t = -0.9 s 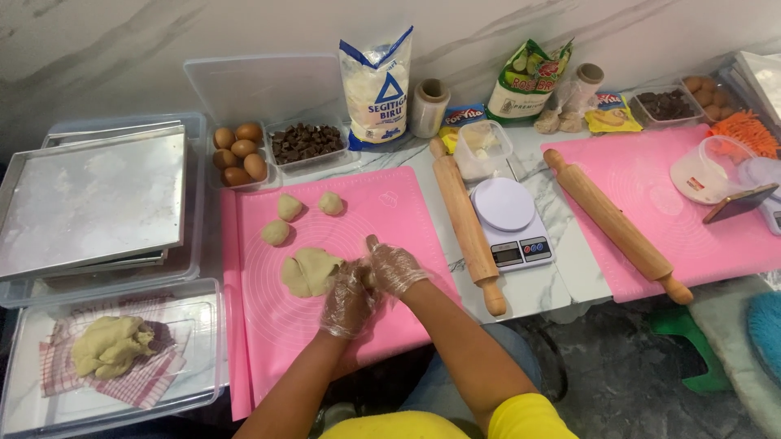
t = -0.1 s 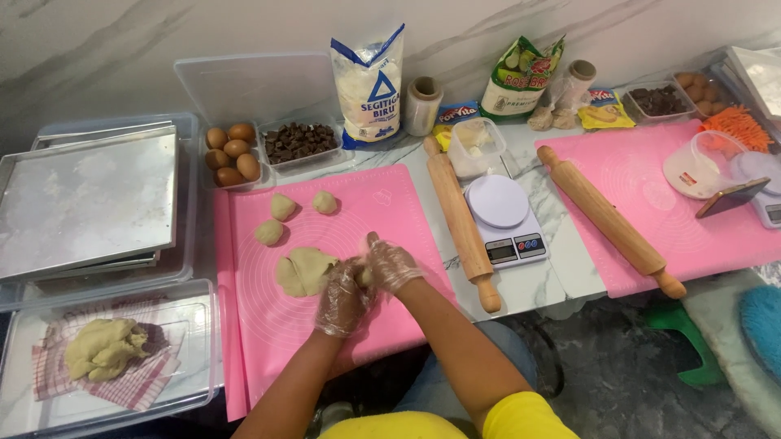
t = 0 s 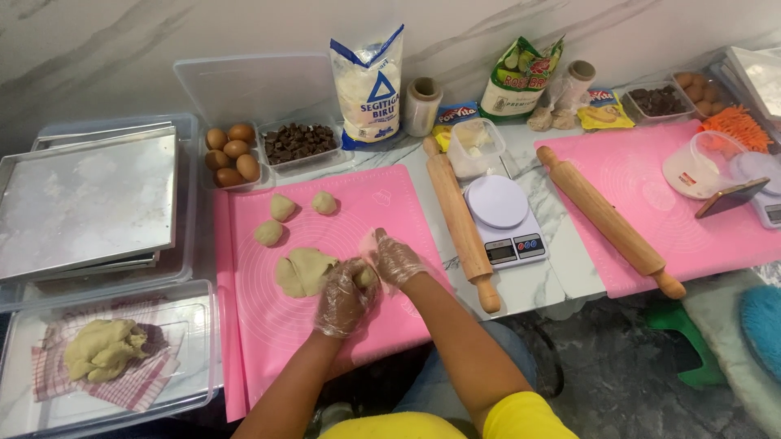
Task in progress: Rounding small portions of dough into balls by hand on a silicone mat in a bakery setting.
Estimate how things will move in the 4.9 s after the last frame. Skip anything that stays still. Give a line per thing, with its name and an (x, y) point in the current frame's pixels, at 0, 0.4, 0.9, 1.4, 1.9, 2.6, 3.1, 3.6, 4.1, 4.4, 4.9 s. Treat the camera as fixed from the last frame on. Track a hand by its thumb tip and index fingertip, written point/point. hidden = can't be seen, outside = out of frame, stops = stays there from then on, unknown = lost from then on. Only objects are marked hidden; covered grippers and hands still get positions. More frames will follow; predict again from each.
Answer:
small dough ball: (365, 278) (361, 278) (362, 278) (361, 271) (362, 261) (510, 198) (496, 198) stops
pink plastic dough scraper: (370, 251) (383, 260) (384, 256) (390, 250) stops
left hand: (375, 283)/(364, 266) (372, 282)/(362, 269) (371, 280)/(361, 270) (373, 278)/(360, 270) (375, 277)/(352, 263) stops
right hand: (370, 252)/(375, 236) (376, 252)/(384, 229) (378, 258)/(384, 218) (366, 243)/(367, 217) (353, 274)/(343, 247) (496, 203)/(512, 184) (492, 200)/(506, 185) (609, 187)/(610, 189) (545, 184)/(557, 179) (524, 190)/(539, 182) (491, 195)/(509, 179)

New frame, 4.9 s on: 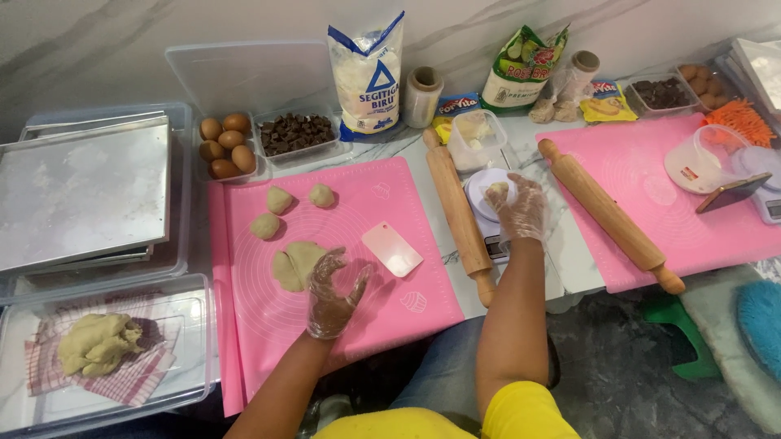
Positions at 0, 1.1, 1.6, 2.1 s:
small dough ball: (497, 193) (401, 198) (386, 202) (347, 193)
right hand: (490, 189)/(509, 173) (392, 204)/(396, 184) (378, 205)/(379, 193) (369, 197)/(368, 188)

